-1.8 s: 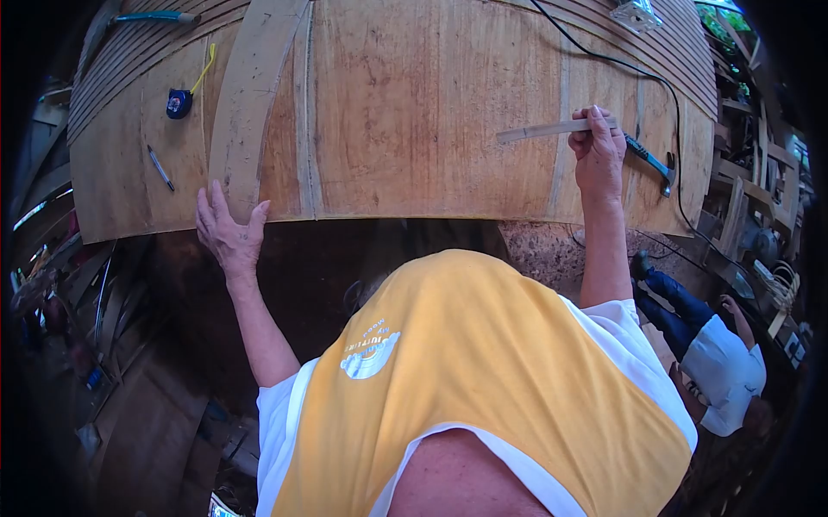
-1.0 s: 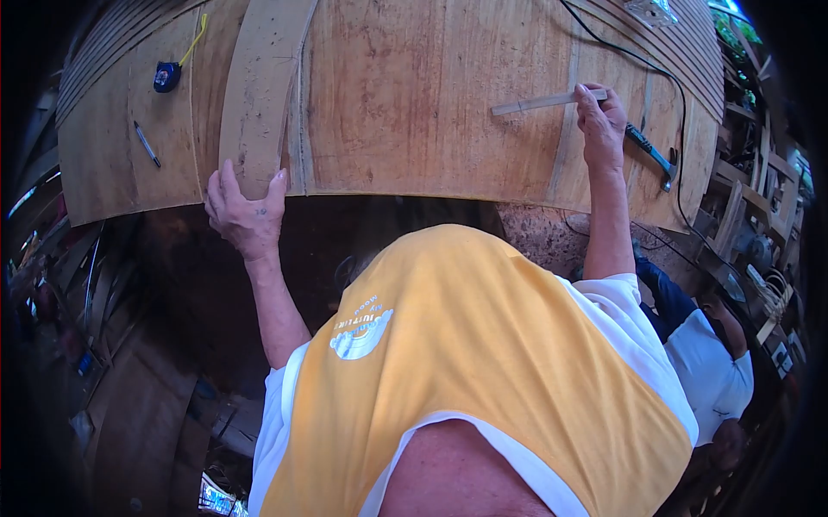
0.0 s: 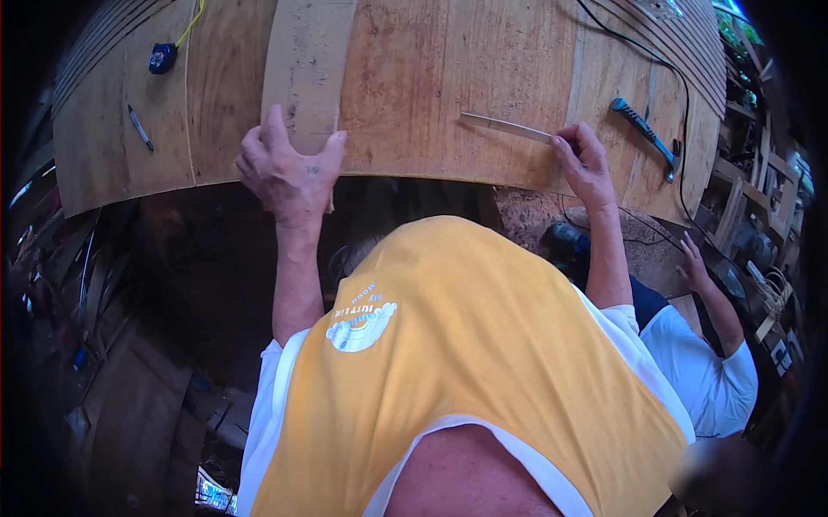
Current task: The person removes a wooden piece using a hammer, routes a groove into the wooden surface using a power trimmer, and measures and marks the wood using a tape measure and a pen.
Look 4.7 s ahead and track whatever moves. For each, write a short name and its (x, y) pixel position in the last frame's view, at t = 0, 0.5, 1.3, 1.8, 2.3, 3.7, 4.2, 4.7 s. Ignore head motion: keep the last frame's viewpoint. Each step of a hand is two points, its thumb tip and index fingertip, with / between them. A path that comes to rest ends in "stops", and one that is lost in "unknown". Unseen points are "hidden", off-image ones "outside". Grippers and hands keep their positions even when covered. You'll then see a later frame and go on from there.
wide curved wooden plank: (308, 58) (355, 49) (266, 19) (234, 76) stops
thin wooden strip: (515, 127) (469, 90) (530, 71) (560, 52) stops
blue tape measure with yellow blade: (163, 57) (163, 57) (163, 57) (163, 57) (162, 80) (510, 180) (503, 171) (512, 163)
left hand: (335, 137)/(278, 106) (383, 147)/(330, 108) (269, 144)/(222, 110) (221, 65)/(187, 50) (176, 68)/(163, 56) (288, 147)/(289, 145) (296, 143)/(296, 140) (295, 142)/(295, 140)
right hand: (555, 138)/(559, 138) (514, 109)/(518, 104) (554, 101)/(558, 96) (580, 80)/(588, 69) (438, 120)/(450, 76) (492, 179)/(510, 177) (482, 171)/(506, 169) (495, 161)/(523, 161)

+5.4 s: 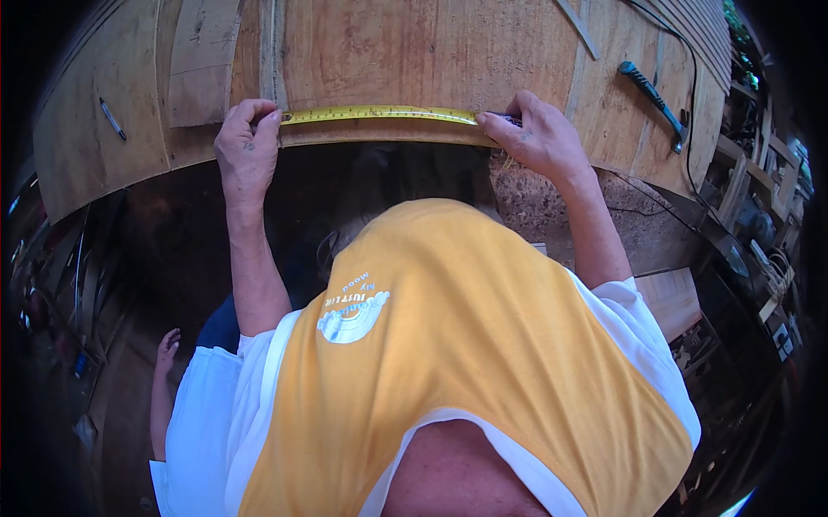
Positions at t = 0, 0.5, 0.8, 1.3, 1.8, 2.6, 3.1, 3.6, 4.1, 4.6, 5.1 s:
blue tape measure with yellow blade: (506, 121) (498, 122) (507, 126) (539, 123) (521, 126) stops
pen with black cap: (113, 119) (113, 119) (113, 119) (113, 119) (113, 119) (113, 119) (106, 107) (111, 120) (143, 72) (416, 59) (424, 68)
left hand: (273, 115)/(272, 110) (446, 135)/(454, 119) (437, 132)/(445, 124) (430, 125)/(446, 116) (432, 130)/(438, 122) (190, 87)/(182, 69) (108, 130)/(110, 113) (103, 131)/(105, 119) (161, 66)/(151, 59) (436, 78)/(435, 70) (436, 85)/(439, 77)
right hand: (485, 119)/(517, 121) (477, 123)/(514, 121) (492, 133)/(522, 123) (525, 117)/(546, 114) (518, 142)/(521, 115) (511, 127)/(518, 107) (517, 132)/(531, 115) stops

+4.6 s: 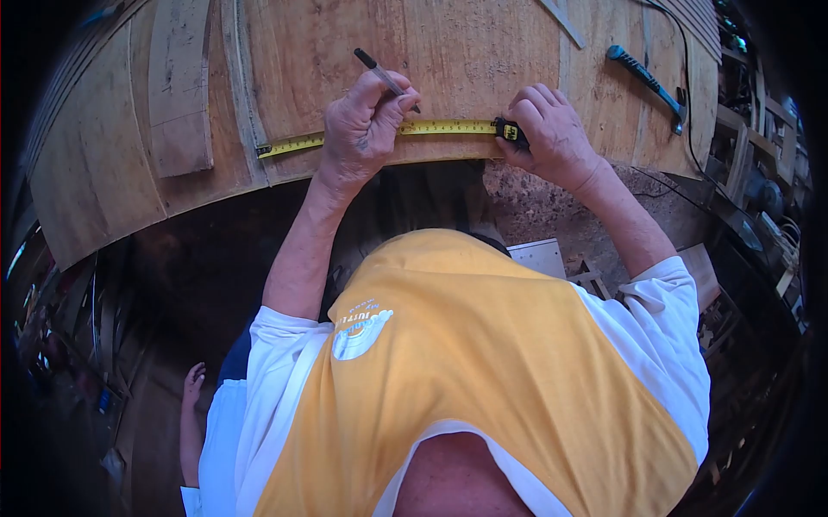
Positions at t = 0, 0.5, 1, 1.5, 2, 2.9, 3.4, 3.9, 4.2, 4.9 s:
blue tape measure with yellow blade: (511, 132) (511, 131) (511, 131) (511, 132) (491, 91) outside outside stops
pen with black cap: (387, 80) (397, 87) (398, 89) (399, 88) (379, 29) hidden outside outside outside outside
left hand: (410, 97)/(408, 88) (412, 104)/(414, 95) (414, 106)/(418, 95) (413, 106)/(417, 95) (380, 35)/(376, 24) outside outside outside outside outside

